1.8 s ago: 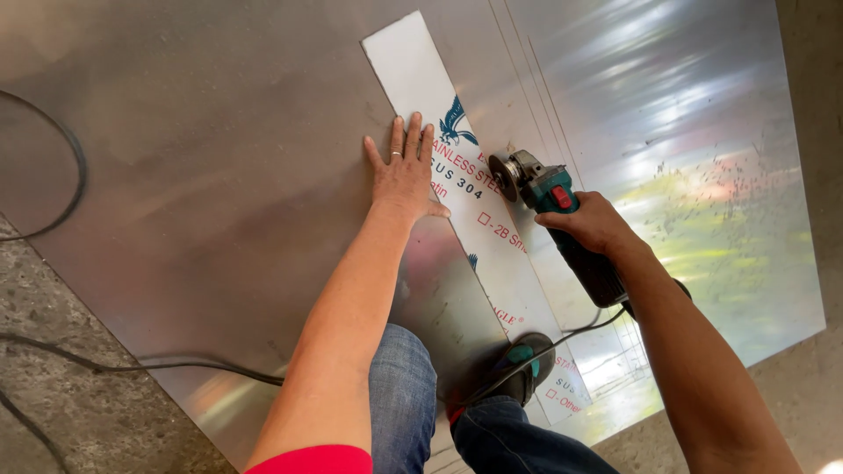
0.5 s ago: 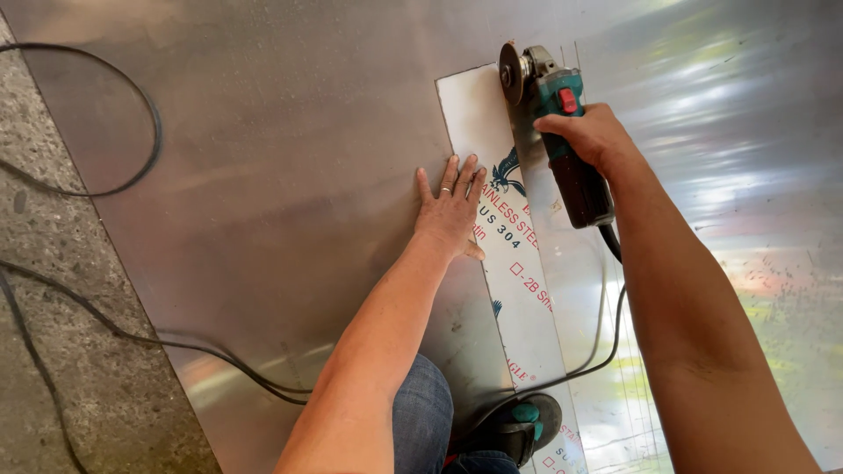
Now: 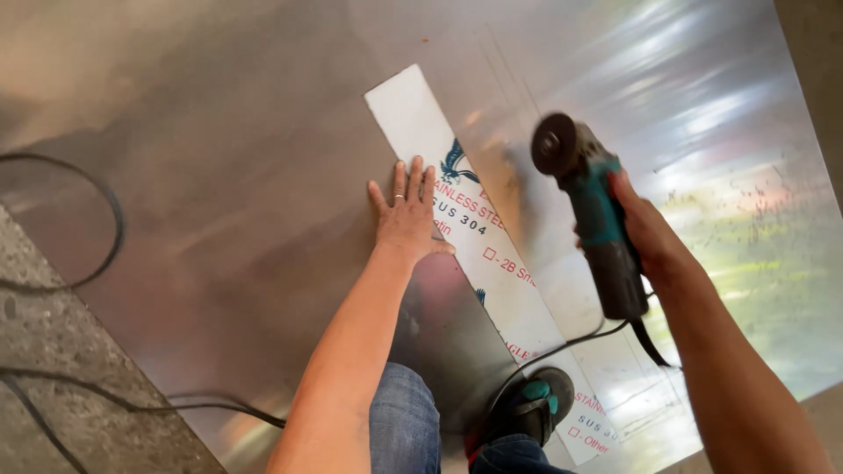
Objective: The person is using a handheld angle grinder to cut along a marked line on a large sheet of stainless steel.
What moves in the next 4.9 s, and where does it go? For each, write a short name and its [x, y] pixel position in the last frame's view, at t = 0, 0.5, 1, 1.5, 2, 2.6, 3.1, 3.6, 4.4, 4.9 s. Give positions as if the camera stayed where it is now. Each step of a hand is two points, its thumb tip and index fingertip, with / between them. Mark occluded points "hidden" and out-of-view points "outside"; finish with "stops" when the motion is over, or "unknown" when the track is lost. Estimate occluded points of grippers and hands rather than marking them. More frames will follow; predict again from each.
teal angle grinder: [595, 213] [679, 408] [681, 452] [665, 437] [664, 428] [668, 453] [685, 420] [678, 411] outside outside
metal strip with white printed film: [485, 253] [485, 253] [485, 279] [494, 294] [490, 292] [463, 286] [459, 281] [449, 276] [467, 273] [487, 296]
black power cord: [566, 344] [554, 339] [571, 368] [563, 367] [567, 367] [568, 371] [572, 372] [564, 356] outside outside
left hand: [452, 256]/[430, 166] [443, 254]/[424, 162] [468, 299]/[491, 222] [471, 305]/[502, 227] [460, 305]/[490, 230] [442, 297]/[473, 236] [458, 323]/[471, 283] [393, 390]/[395, 367] [475, 335]/[506, 269] [472, 342]/[504, 273]
right hand: [624, 173]/[580, 198] [704, 415]/[657, 391] [700, 463]/[664, 437] [686, 445]/[646, 422] [681, 435]/[647, 415] [684, 460]/[651, 436] [699, 432]/[667, 405] [691, 419]/[659, 392] outside outside

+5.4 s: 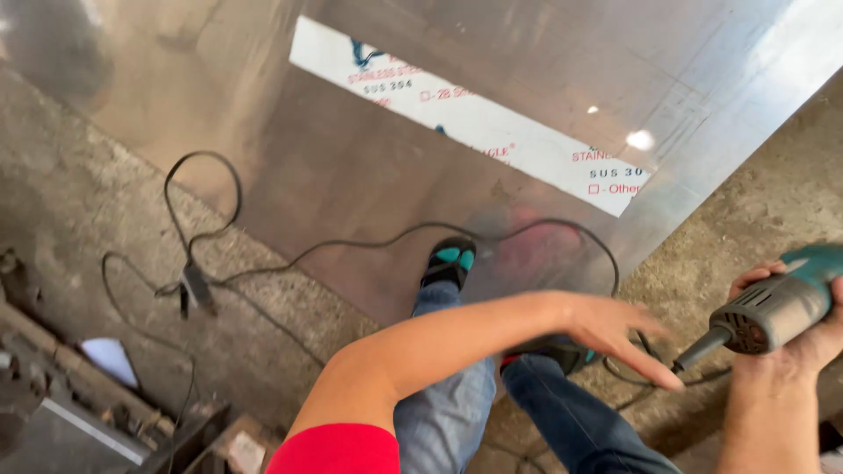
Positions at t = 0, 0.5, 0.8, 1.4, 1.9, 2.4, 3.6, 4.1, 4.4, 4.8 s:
teal angle grinder: [788, 300] outside outside outside outside outside outside outside [506, 341] [409, 239]
black power cord: [540, 221] outside outside outside outside outside [124, 400] [132, 340] [87, 282] [67, 258]
extension socket block with lead: [196, 286] [196, 286] [196, 286] [192, 285] [211, 353] [217, 388] [214, 378] stops
left hand: [659, 383]/[670, 344] [295, 450]/[274, 462] outside outside outside outside outside [4, 411]/[25, 431] outside outside
right hand: [841, 277]/[794, 262] outside outside outside outside outside outside [632, 444]/[611, 455] [477, 274]/[505, 304] [373, 174]/[418, 222]

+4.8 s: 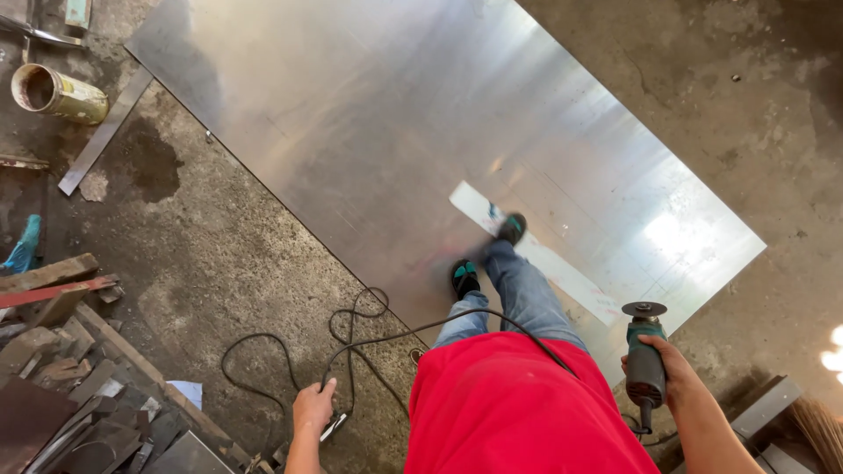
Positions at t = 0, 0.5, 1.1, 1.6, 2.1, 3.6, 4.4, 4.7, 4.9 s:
teal angle grinder: [644, 355] [633, 363] [612, 297] [590, 217] hidden [541, 221] [622, 364] [638, 381] [642, 372]
metal strip with white printed film: [535, 254] [535, 254] [535, 254] [535, 254] [535, 254] [458, 124] [556, 207] [575, 221] [577, 223]
black power cord: [408, 332] [403, 315] [382, 274] [321, 223] [301, 185] [463, 158] [546, 267] [570, 274] [570, 274]
left hand: [333, 380]/[332, 397] [325, 354]/[321, 372] [298, 293]/[288, 304] [252, 233]/[247, 244] [211, 147]/[206, 156] [432, 118]/[427, 86] [522, 188]/[521, 151] [541, 207]/[535, 168] [543, 208]/[536, 170]
right hand: [642, 336]/[634, 348] [630, 340]/[622, 355] [608, 283]/[596, 299] [591, 202]/[581, 216] [560, 195]/[547, 212] [544, 226]/[538, 228] [621, 357]/[620, 359] [631, 386]/[633, 373] [642, 367]/[646, 360]

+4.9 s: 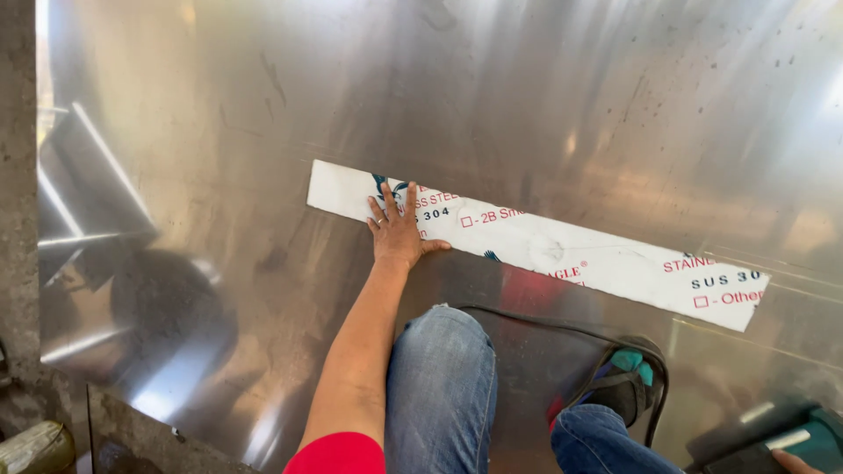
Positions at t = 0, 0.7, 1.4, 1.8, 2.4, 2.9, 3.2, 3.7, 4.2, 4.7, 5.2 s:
teal angle grinder: [784, 445] [836, 419] stops
metal strip with white printed film: [527, 242] [526, 220] [528, 218] [537, 230] [542, 230] [513, 224] [514, 218] [513, 214] [528, 226] [528, 229] [490, 217]
black power cord: [560, 325] [560, 325] [560, 325] [560, 325] [560, 325] [560, 325] [560, 325] [560, 325] [560, 325] [560, 325] [531, 325]
left hand: [449, 250]/[408, 182] [467, 235]/[426, 166] [470, 236]/[431, 166] [464, 236]/[426, 168] [466, 238]/[429, 169] [456, 237]/[423, 170] [465, 236]/[426, 165] [464, 233]/[425, 164] [451, 234]/[414, 164] stops
right hand: [784, 418]/[791, 394] [757, 277]/[763, 280] [764, 269]/[769, 274] [760, 280]/[759, 283] [754, 284]/[746, 286] [766, 282]/[769, 285] [766, 272]/[767, 275] [766, 269]/[768, 273] [755, 274]/[756, 279] [756, 277]/[758, 283] [607, 333]/[620, 323]

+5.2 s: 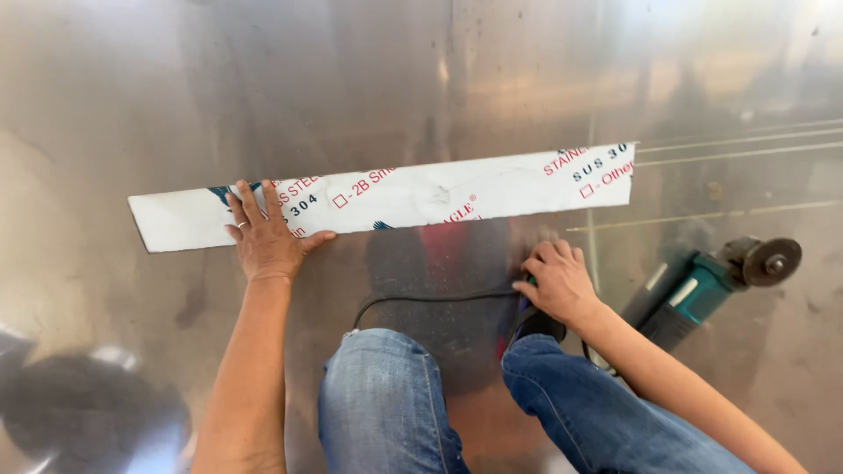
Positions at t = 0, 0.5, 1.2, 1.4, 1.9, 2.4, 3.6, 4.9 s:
teal angle grinder: [705, 290] [705, 290] [703, 292] [700, 288] [707, 49] [511, 74] [793, 77] [706, 110]
black power cord: [454, 298] [489, 352] [463, 291] [463, 291] [443, 198] [383, 225] [599, 283] [620, 263]
left hand: [336, 240]/[264, 183] [320, 253]/[247, 193] [332, 240]/[259, 181] [325, 230]/[262, 180] [629, 253]/[582, 181] [531, 243]/[523, 222] [271, 254]/[182, 233] [269, 256]/[174, 226]
right hand: [520, 282]/[529, 268] [553, 368]/[561, 370] [679, 292]/[695, 303] [674, 281]/[692, 286] [653, 94]/[644, 72] [589, 50]/[488, 64] [804, 140]/[832, 102] [731, 152]/[740, 97]

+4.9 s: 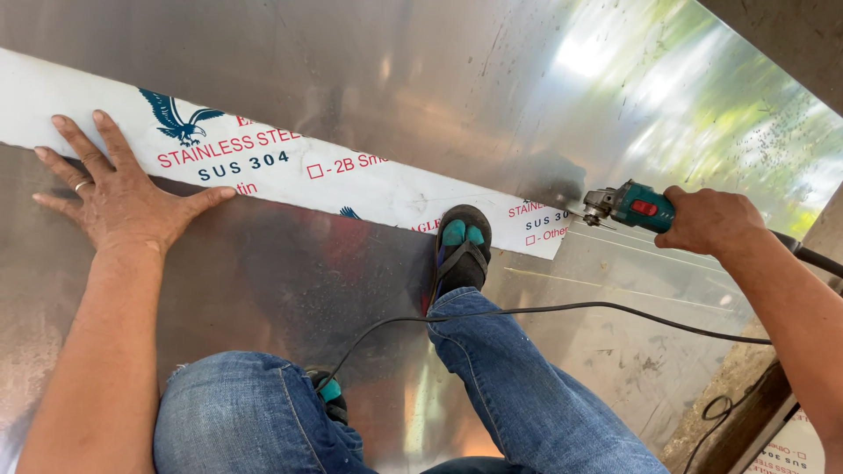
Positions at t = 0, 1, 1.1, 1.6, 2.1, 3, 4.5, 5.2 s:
teal angle grinder: [652, 211] [605, 199] [592, 196] [515, 178] [435, 161] [252, 113] [50, 55] [213, 99]
black power cord: [573, 307] [544, 297] [537, 293] [474, 296] [429, 280] [414, 290] [402, 277] [392, 267]
left hand: [232, 201]/[97, 116] [229, 206]/[86, 118] [226, 206]/[83, 119] [219, 214]/[75, 129] [215, 220]/[71, 137] [208, 232]/[72, 147] [203, 240]/[73, 155] [206, 234]/[74, 148]
right hand: [661, 247]/[673, 210] [615, 233]/[623, 195] [603, 230]/[611, 193] [529, 216]/[539, 174] [445, 198]/[459, 151] [271, 158]/[284, 101] [83, 107]/[92, 41] [236, 145]/[247, 86]

